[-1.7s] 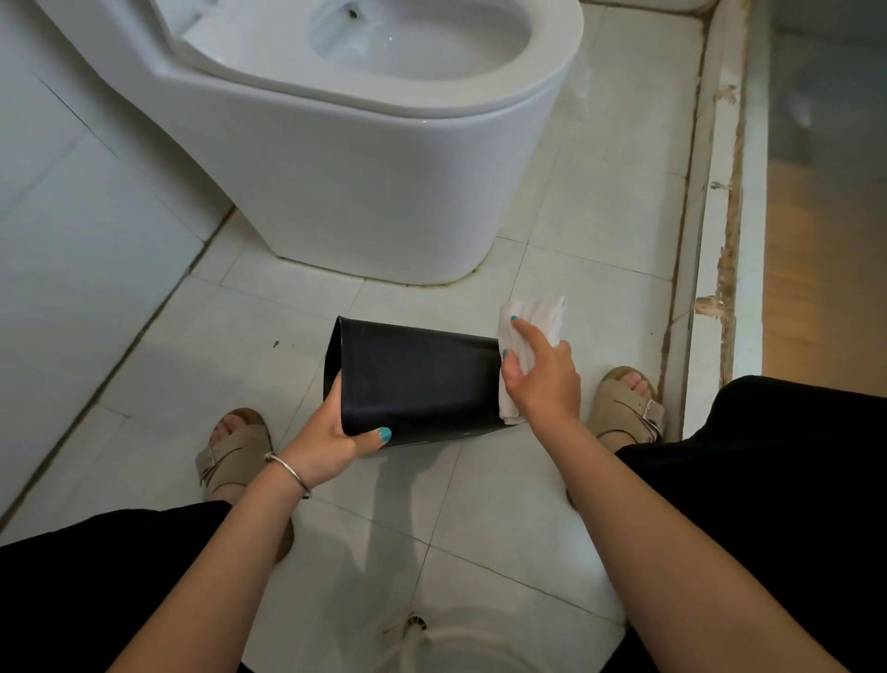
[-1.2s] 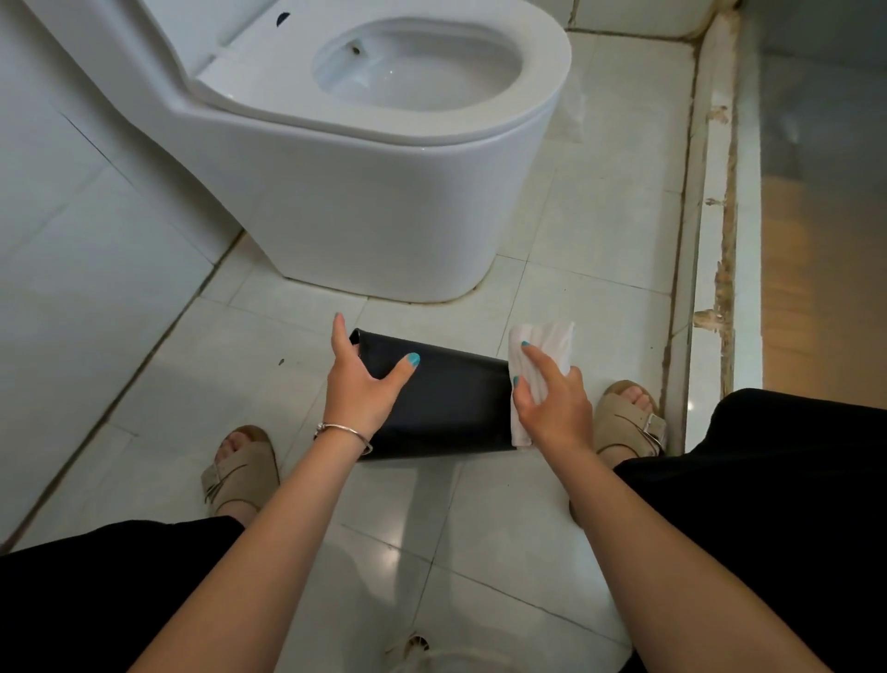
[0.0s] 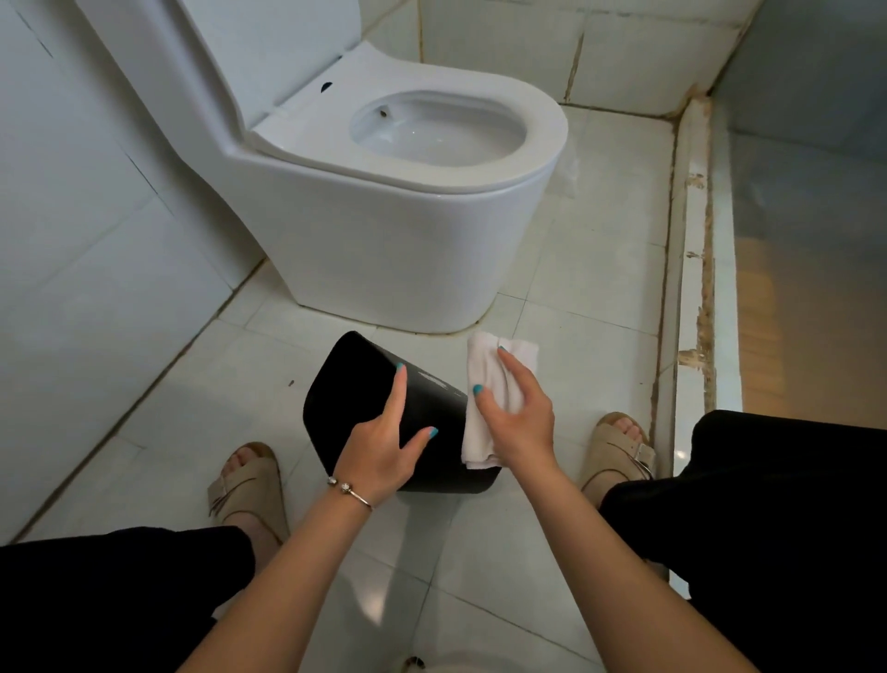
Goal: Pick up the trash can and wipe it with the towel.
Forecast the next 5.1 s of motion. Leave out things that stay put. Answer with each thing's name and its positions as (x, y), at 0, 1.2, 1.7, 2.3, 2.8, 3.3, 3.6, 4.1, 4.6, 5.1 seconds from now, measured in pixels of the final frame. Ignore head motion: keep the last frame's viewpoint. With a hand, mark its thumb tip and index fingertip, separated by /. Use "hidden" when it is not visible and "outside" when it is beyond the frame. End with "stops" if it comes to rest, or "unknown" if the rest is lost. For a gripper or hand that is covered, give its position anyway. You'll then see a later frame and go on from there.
black plastic trash can: (398, 415) (415, 426) (408, 426) (413, 421) (410, 423) (415, 409) (416, 406) (406, 400) stops
folded white towel: (496, 397) (512, 410) (518, 413) (534, 420) (513, 445) (507, 428) (504, 427) (473, 421) (442, 410) (491, 423)
left hand: (429, 422)/(389, 358) (413, 431)/(376, 390) (412, 441)/(372, 396) (409, 473)/(367, 384) (406, 474)/(361, 388) (409, 465)/(377, 377) (412, 459)/(382, 374) (418, 454)/(394, 363) (412, 455)/(387, 368) (420, 452)/(395, 360)
right hand: (482, 384)/(502, 349) (506, 390)/(526, 367) (515, 391)/(534, 371) (531, 395)/(552, 379) (500, 437)/(513, 409) (493, 423)/(514, 390) (491, 412)/(510, 387) (460, 409)/(476, 380) (431, 407)/(440, 370) (478, 411)/(492, 383)

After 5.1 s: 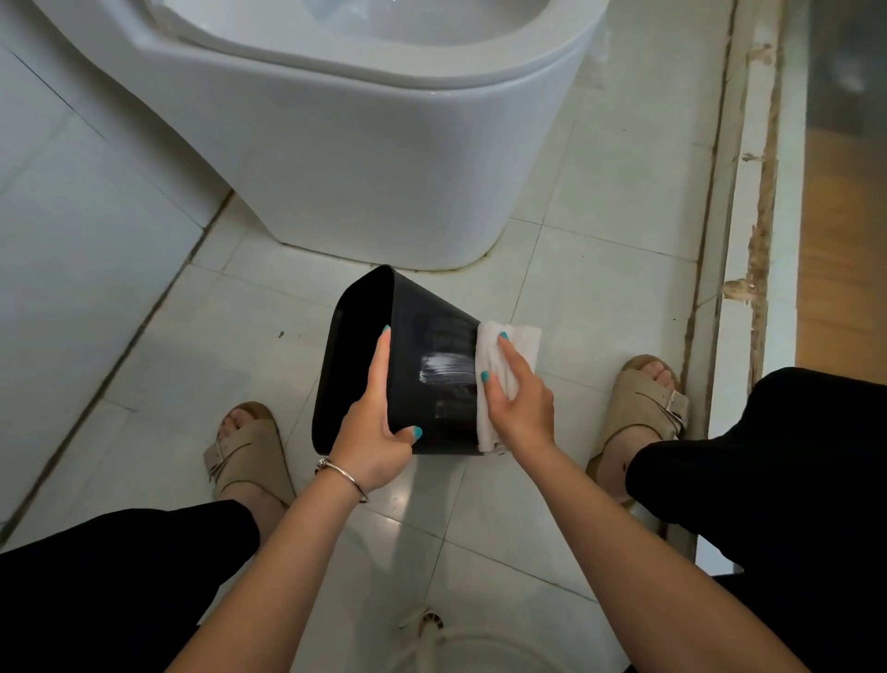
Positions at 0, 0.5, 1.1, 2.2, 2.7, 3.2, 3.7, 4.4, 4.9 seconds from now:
black plastic trash can: (409, 366) (395, 361) (418, 373) (423, 369) (425, 369) (421, 367) (420, 358) (432, 378) (438, 382)
folded white towel: (504, 382) (443, 371) (444, 379) (509, 386) (427, 384) (496, 395) (438, 385) (418, 391) (494, 397)
left hand: (423, 427)/(386, 323) (411, 418)/(373, 320) (408, 433)/(366, 344) (415, 427)/(379, 339) (412, 431)/(376, 339) (409, 423)/(375, 330) (398, 422)/(377, 325) (405, 442)/(369, 350) (404, 437)/(372, 352)
right hand: (490, 369)/(505, 334) (424, 360)/(439, 316) (421, 358)/(443, 310) (491, 363)/(508, 327) (408, 372)/(414, 318) (478, 372)/(498, 331) (421, 382)/(428, 329) (394, 388)/(399, 331) (476, 385)/(487, 340)

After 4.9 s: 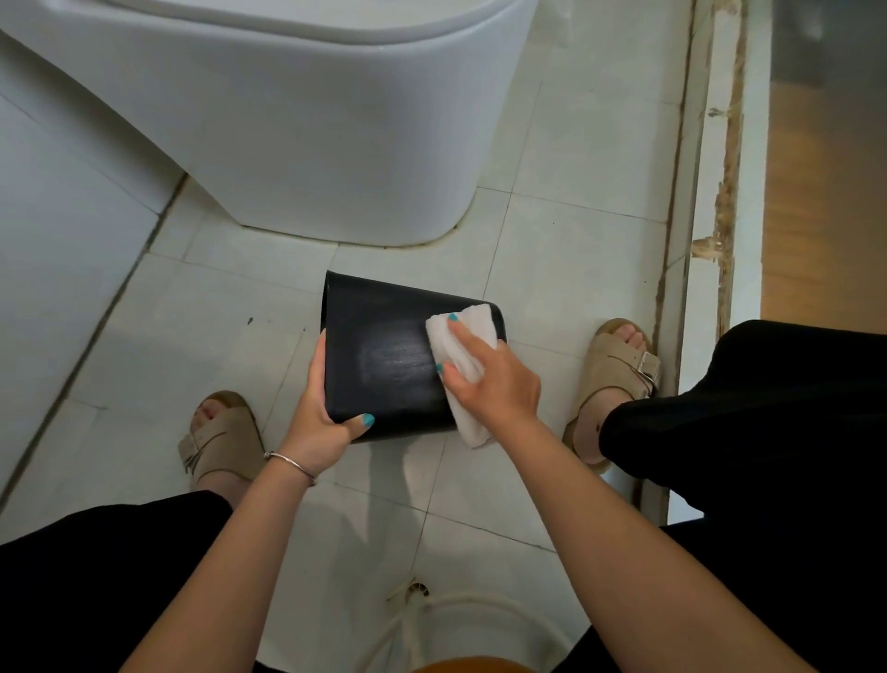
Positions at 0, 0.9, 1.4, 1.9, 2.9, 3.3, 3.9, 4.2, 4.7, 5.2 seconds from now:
folded white towel: (466, 369) (476, 366) (415, 361) (507, 377) (485, 375) (426, 372) (408, 370) (466, 382) (502, 385) (394, 350)
left hand: (376, 414)/(338, 332) (385, 409)/(351, 326) (385, 409)/(348, 318) (385, 406)/(351, 321) (389, 401)/(348, 313) (379, 417)/(339, 332) (380, 410)/(346, 317) (373, 411)/(343, 325) (370, 408)/(336, 328) (383, 412)/(349, 324)
right hand: (447, 358)/(456, 313) (456, 356)/(463, 311) (396, 354)/(401, 302) (483, 361)/(497, 318) (462, 357)/(482, 315) (407, 368)/(405, 318) (389, 366)/(389, 312) (445, 374)/(450, 327) (482, 369)/(506, 326) (368, 331)/(380, 272)

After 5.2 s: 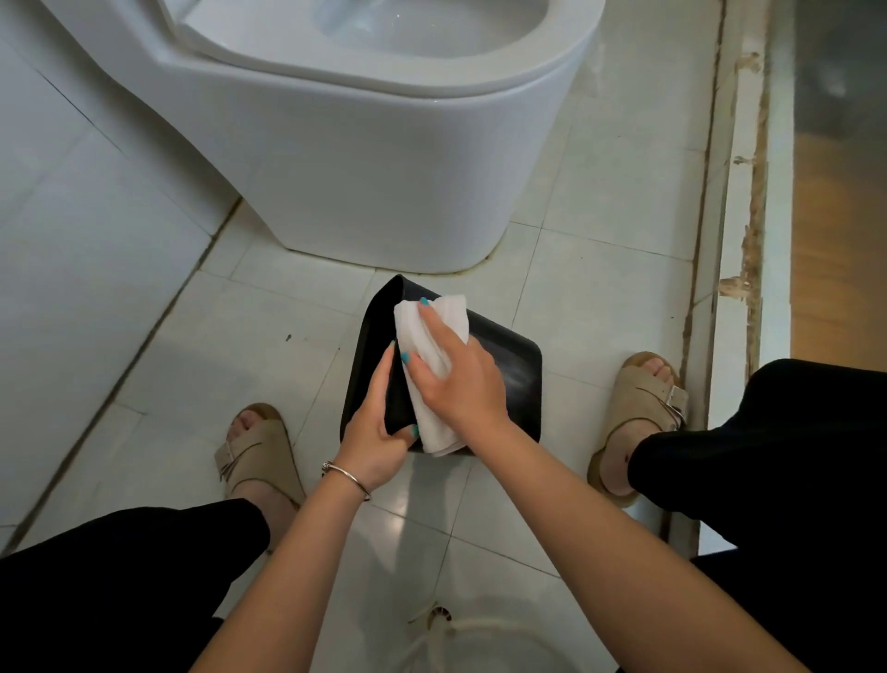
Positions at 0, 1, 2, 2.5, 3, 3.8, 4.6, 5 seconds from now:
black plastic trash can: (438, 370) (452, 372) (453, 374) (453, 372) (454, 371) (451, 375) (461, 385) (451, 370)
folded white towel: (434, 369) (443, 335) (456, 341) (552, 373) (450, 351) (464, 356) (556, 392) (470, 359)
left hand: (420, 429)/(393, 343) (437, 433)/(414, 347) (436, 437)/(410, 353) (428, 428)/(407, 349) (433, 438)/(411, 347) (436, 446)/(409, 362) (440, 445)/(425, 366) (443, 426)/(426, 342)
right hand: (411, 350)/(425, 296) (424, 309)/(442, 264) (435, 318)/(452, 273) (541, 348)/(567, 322) (429, 328)/(447, 284) (445, 326)/(470, 289) (547, 369)/(575, 340) (447, 338)/(469, 294)

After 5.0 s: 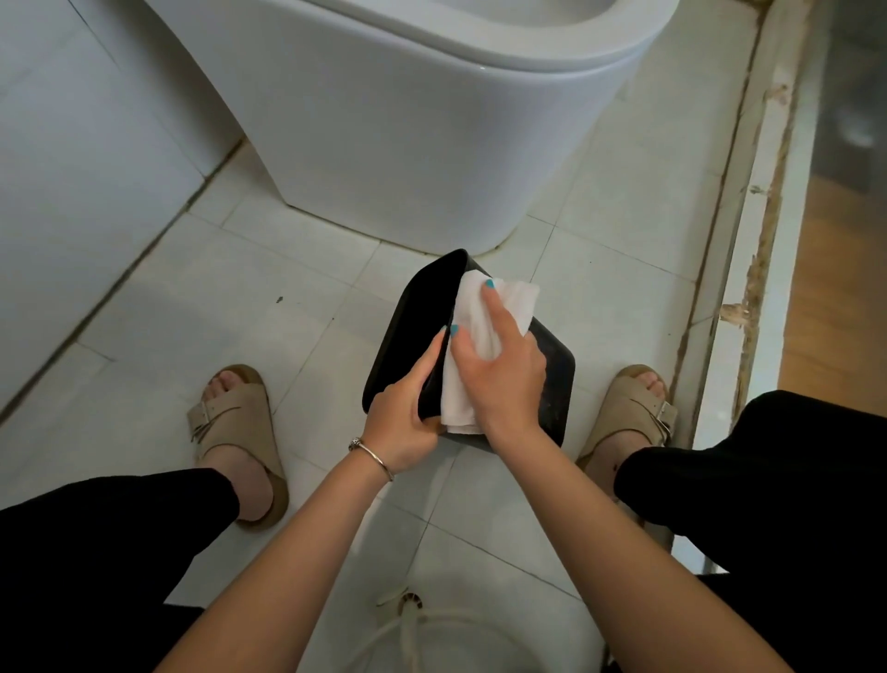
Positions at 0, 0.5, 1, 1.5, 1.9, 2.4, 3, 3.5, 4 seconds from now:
black plastic trash can: (466, 358) (465, 360) (472, 358) (478, 352) (440, 353) (420, 365) (423, 378) (425, 380) (427, 391)
folded white towel: (485, 350) (557, 388) (569, 394) (563, 401) (548, 384) (547, 363) (519, 337) (518, 343) (524, 336)
left hand: (448, 414)/(444, 326) (443, 424)/(439, 339) (446, 414)/(434, 325) (489, 368)/(454, 292) (431, 378)/(387, 311) (417, 400)/(381, 330) (420, 415)/(397, 346) (413, 418)/(392, 352) (404, 424)/(381, 368)
right hand: (465, 325)/(494, 282) (544, 369)/(568, 337) (558, 375)/(585, 351) (554, 378)/(584, 357) (544, 362)/(572, 344) (544, 336)/(578, 312) (502, 301)/(525, 256) (498, 309)/(526, 252) (534, 309)/(529, 282)

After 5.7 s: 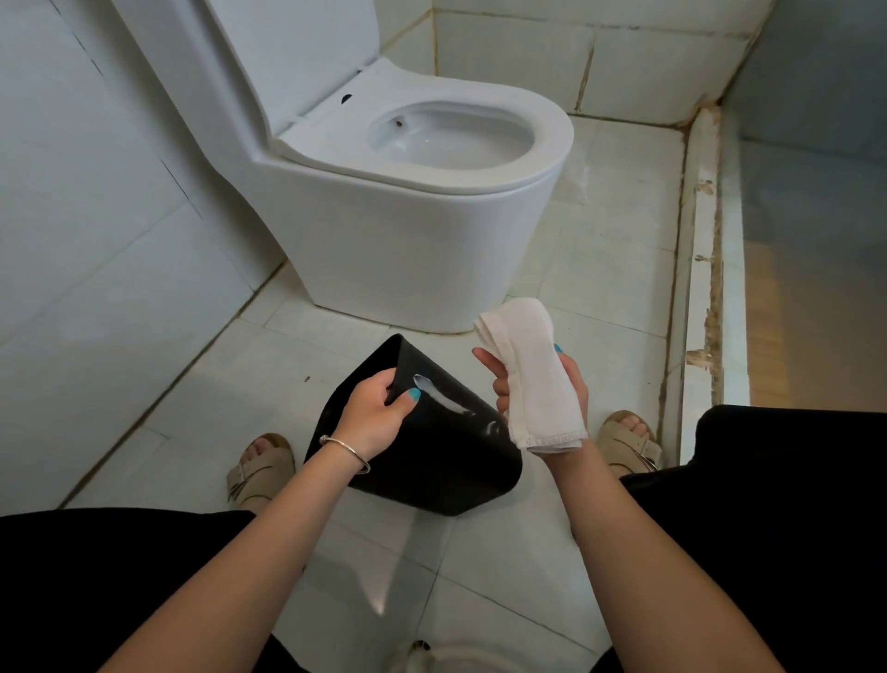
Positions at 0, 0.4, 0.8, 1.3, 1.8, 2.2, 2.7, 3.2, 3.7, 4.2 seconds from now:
black plastic trash can: (414, 427) (437, 415) (423, 410) (421, 405) (416, 398) (416, 393) (417, 385) stops
folded white towel: hidden (539, 377) (531, 383) (531, 383) (529, 397) (512, 395) (517, 398) (518, 391) (521, 396) (514, 390)
left hand: (416, 393)/(420, 379) (419, 411)/(411, 382) (418, 414)/(406, 379) (435, 411)/(383, 331) (432, 416)/(396, 339) (433, 427)/(389, 340) (437, 418)/(398, 333) (438, 417)/(397, 333) (446, 418)/(406, 331) (440, 415)/(396, 332)

